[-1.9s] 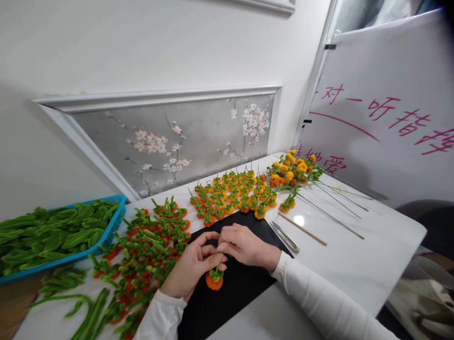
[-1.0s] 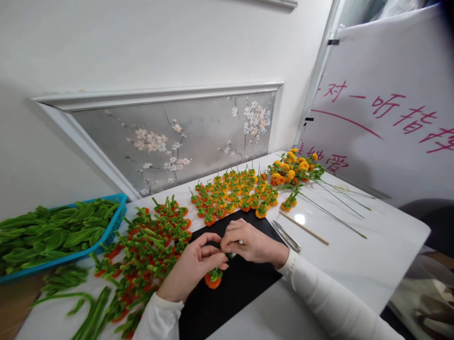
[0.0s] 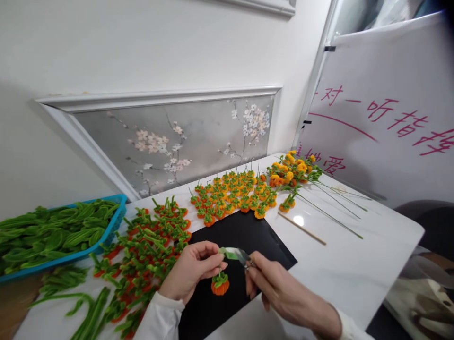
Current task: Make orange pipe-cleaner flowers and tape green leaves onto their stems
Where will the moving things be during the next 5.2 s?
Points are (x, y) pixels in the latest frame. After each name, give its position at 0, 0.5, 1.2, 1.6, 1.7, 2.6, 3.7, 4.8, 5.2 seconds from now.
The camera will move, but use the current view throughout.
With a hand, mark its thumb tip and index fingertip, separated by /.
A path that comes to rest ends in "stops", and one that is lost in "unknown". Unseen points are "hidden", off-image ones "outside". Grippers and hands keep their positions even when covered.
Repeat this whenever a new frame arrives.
green floral tape roll: (233, 253) (232, 255) (233, 257) (232, 270) stops
metal thread snips: (245, 261) (237, 270) (236, 259) (263, 236) (263, 236) (280, 243) stops
orange pipe-cleaner flower: (220, 283) (224, 286) (226, 285) (216, 273) (216, 272) (216, 280) (212, 281) (211, 278) (209, 286)
left hand: (228, 254)/(221, 255) (232, 259)/(225, 257) (234, 259)/(228, 256) (227, 254)/(222, 241) (226, 252)/(221, 236) (230, 259)/(225, 231) (226, 254)/(221, 231) (222, 261)/(225, 234) (220, 266)/(228, 238)
right hand: (249, 263)/(255, 278) (240, 258)/(240, 287) (241, 250)/(241, 277) (267, 240)/(264, 237) (262, 239)/(259, 234) (225, 253)/(233, 260) (235, 232)/(237, 244) (226, 255)/(227, 261) (228, 263)/(231, 267)

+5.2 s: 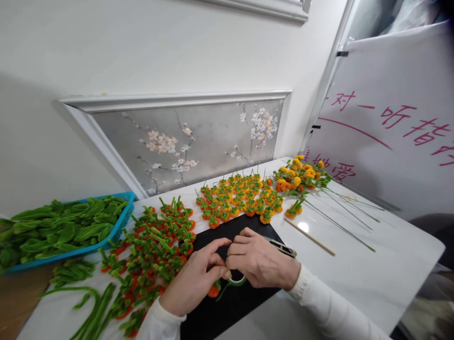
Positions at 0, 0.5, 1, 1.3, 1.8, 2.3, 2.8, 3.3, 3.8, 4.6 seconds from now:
orange pipe-cleaner flower: (214, 289) (217, 288) (218, 285) (219, 277) (227, 262) (208, 235) (199, 197) (202, 196) (202, 192) (202, 192)
left hand: (225, 268)/(233, 240) (229, 268)/(234, 238) (230, 266)/(234, 239) (227, 256)/(227, 231) (227, 246)/(223, 224) (258, 293)/(262, 303) (236, 277)/(244, 289) (231, 273)/(240, 283) (210, 241)/(217, 235) (220, 250)/(222, 246)
right hand: (232, 266)/(235, 270) (233, 266)/(237, 272) (235, 262)/(238, 268) (233, 256)/(229, 252) (232, 243)/(231, 249) (208, 223)/(208, 226) (206, 190)/(205, 189) (205, 184)/(206, 183) (220, 232)/(216, 240) (228, 240)/(226, 245)

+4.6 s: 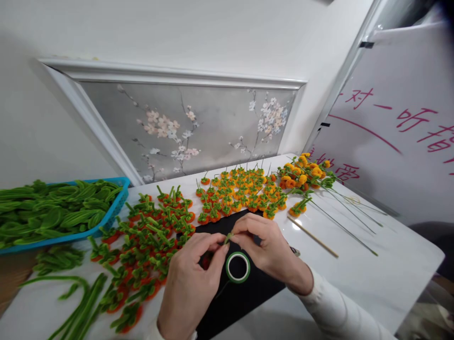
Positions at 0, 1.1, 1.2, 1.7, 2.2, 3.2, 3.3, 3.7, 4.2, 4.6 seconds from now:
orange pipe-cleaner flower: (206, 261) (209, 262) (209, 262) (222, 270) (209, 261) (213, 265) (213, 265) (218, 279) (211, 267) (211, 273)
left hand: (224, 246)/(226, 242) (220, 244)/(225, 245) (222, 244)/(226, 246) (228, 245)/(233, 255) (221, 253)/(227, 242) (229, 258)/(236, 235) (229, 260)/(235, 238) (221, 263)/(236, 235) (223, 261)/(237, 243) (221, 264)/(236, 239)
right hand: (234, 236)/(232, 242) (231, 240)/(226, 234) (233, 239)/(225, 233) (234, 241)/(232, 243) (234, 244)/(229, 254) (231, 251)/(241, 258) (231, 251)/(242, 259) (234, 258)/(236, 267) (237, 258)/(246, 267) (236, 257)/(235, 265)

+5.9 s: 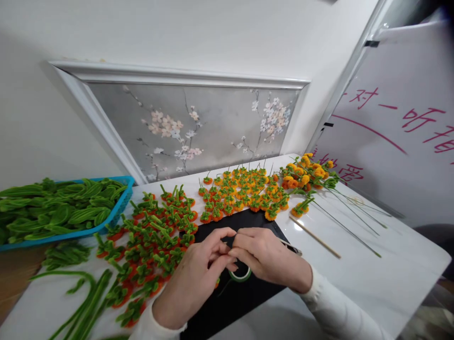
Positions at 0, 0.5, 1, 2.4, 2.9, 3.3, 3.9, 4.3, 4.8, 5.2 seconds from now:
green floral tape roll: (240, 271) (240, 271) (240, 271) (240, 271) (256, 265) (265, 268) stops
metal thread snips: hidden hidden (282, 247) (282, 247) (282, 247) (278, 244) (290, 248) (295, 251) stops
orange pipe-cleaner flower: (216, 281) (223, 273) (215, 186) hidden hidden hidden hidden hidden hidden hidden
orange flower with thick fuzzy stem: hidden hidden hidden hidden hidden hidden (180, 266) (182, 256) (222, 261) (232, 289)
left hand: (230, 253)/(238, 235) (233, 248)/(235, 231) (222, 258)/(228, 243) (202, 246)/(207, 237) (217, 259)/(222, 251) (226, 270)/(231, 261) (223, 279)/(227, 282) (217, 276)/(217, 298) (201, 268)/(207, 272) (233, 281)/(231, 269)
right hand: (233, 250)/(239, 261) (237, 243)/(241, 252) (209, 170)/(212, 173) (235, 242)/(232, 247) (261, 279)/(256, 276) (281, 245)/(276, 240) (233, 253)/(226, 244) (186, 244)/(183, 235) (232, 236)/(229, 243) (244, 261)/(234, 249)

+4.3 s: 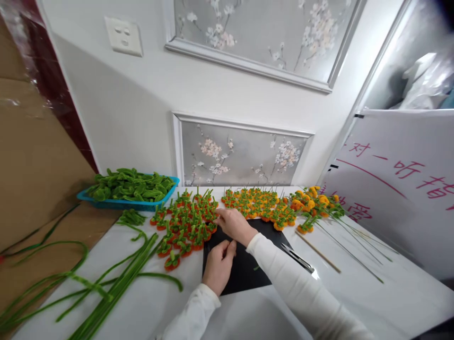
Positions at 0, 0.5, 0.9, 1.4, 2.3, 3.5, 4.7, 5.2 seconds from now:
green floral tape roll: (271, 258) (271, 258) (271, 258) (265, 250) (267, 246) (267, 247) (263, 237) (262, 238)
orange flower with thick fuzzy stem: (211, 227) (240, 233) (246, 248) (241, 239) (249, 245) (251, 246) (251, 265) (252, 262)
left hand: (236, 241)/(233, 258) (227, 230)/(228, 239) (248, 241)/(245, 240) (242, 239)/(241, 234) (253, 250)/(252, 240) (251, 244)/(251, 234) (251, 264)/(255, 264) (254, 249)/(255, 252)
right hand: (215, 220)/(214, 214) (249, 219)/(246, 226) (256, 234)/(250, 225) (260, 247)/(258, 253) (256, 242)/(255, 246) (256, 244)/(254, 247) (257, 255)/(253, 263) (258, 255)/(255, 262)

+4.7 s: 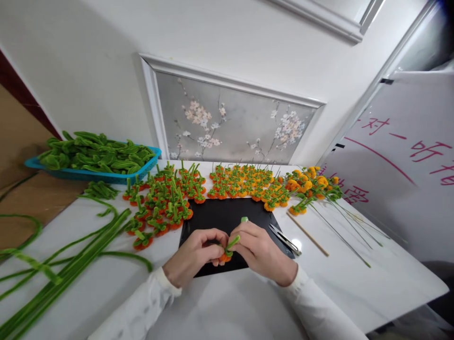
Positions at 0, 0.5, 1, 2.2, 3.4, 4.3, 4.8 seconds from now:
orange flower with thick fuzzy stem: (225, 256) (225, 253) (225, 250) (226, 256) (225, 247) (222, 247) (224, 259)
left hand: (226, 254)/(230, 254) (230, 238)/(232, 240) (229, 231)/(228, 234) (233, 246)/(229, 251) (240, 248)/(234, 246) (236, 252)/(233, 250) (230, 254)/(230, 258)
right hand: (233, 244)/(229, 252) (234, 245)/(230, 252) (235, 240)/(233, 246) (234, 241)/(227, 239) (235, 241)/(242, 250) (228, 241)/(234, 248) (231, 244)/(232, 251)

